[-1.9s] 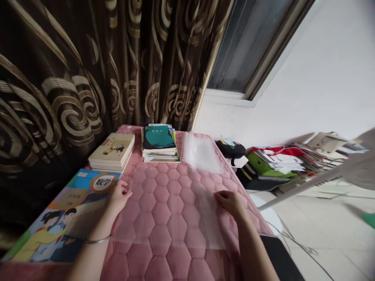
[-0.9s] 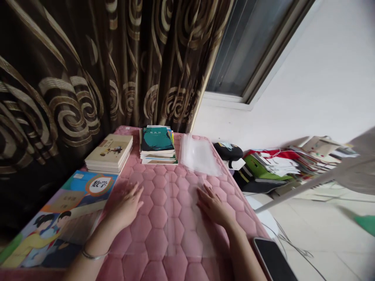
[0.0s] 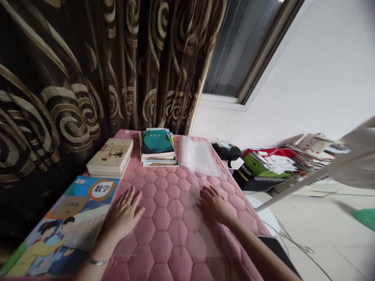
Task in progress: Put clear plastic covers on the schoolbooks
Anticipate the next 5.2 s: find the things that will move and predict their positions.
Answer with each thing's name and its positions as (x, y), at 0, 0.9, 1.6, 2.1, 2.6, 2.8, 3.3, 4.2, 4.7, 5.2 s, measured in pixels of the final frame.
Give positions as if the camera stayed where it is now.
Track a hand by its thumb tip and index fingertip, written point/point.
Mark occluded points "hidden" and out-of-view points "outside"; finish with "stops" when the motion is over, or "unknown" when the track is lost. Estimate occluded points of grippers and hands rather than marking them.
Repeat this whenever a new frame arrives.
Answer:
teal paperback book: (157, 141) hidden (157, 147) (163, 154) (199, 205) (199, 210) (198, 211) (199, 211) stops
left hand: (141, 208)/(140, 192) (142, 210)/(141, 193) (142, 208)/(140, 193) (142, 208)/(140, 192) (141, 207)/(140, 192) (142, 207)/(140, 192) (148, 210)/(150, 196) (174, 251)/(177, 226) stops

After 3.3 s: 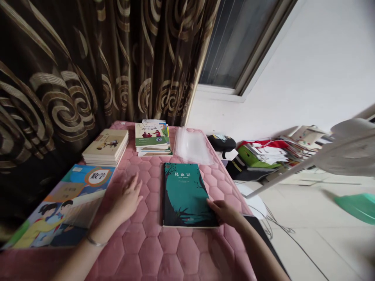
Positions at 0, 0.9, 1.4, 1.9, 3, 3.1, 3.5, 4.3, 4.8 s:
left hand: (142, 194)/(144, 182) (165, 228)/(168, 207) stops

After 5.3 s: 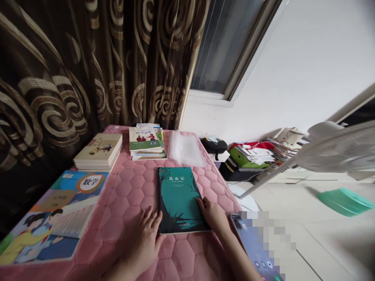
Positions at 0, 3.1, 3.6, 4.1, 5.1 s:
clear plastic book cover: (154, 200) (160, 179) (158, 181) (151, 184) (151, 184)
teal paperback book: (181, 198) hidden hidden (160, 215) (158, 215)
left hand: (159, 231)/(163, 213) (148, 150)/(152, 151) (151, 173)/(155, 167) (150, 211)/(151, 195) (137, 230)/(141, 208)

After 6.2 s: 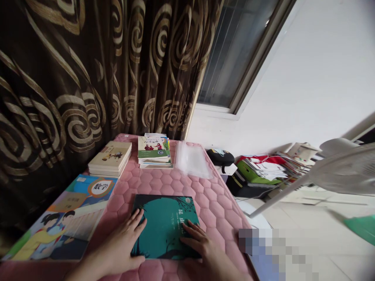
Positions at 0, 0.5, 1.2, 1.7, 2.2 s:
teal paperback book: (165, 225) (165, 224) (165, 223) (164, 215) (163, 214)
left hand: (138, 258)/(147, 221) (140, 253)/(147, 223) (141, 199)/(133, 208) (144, 187)/(142, 191) (149, 179)/(143, 180)
right hand: (188, 264)/(178, 240) (187, 256)/(177, 240) (188, 198)/(186, 199) (155, 199)/(153, 187) (154, 196)/(153, 187)

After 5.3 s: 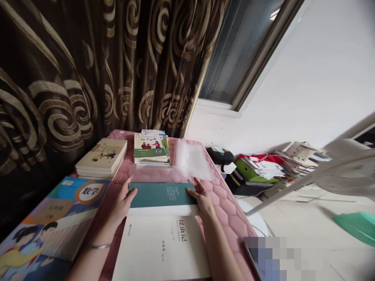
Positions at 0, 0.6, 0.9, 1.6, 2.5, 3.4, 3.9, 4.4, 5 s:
right hand: (187, 189)/(191, 178) (189, 188)/(191, 179) (190, 188)/(191, 183) (190, 187)/(191, 184) (190, 185)/(190, 185) (190, 188)/(192, 186) (191, 189)/(193, 187) (190, 190)/(192, 189) (191, 188)/(191, 190)

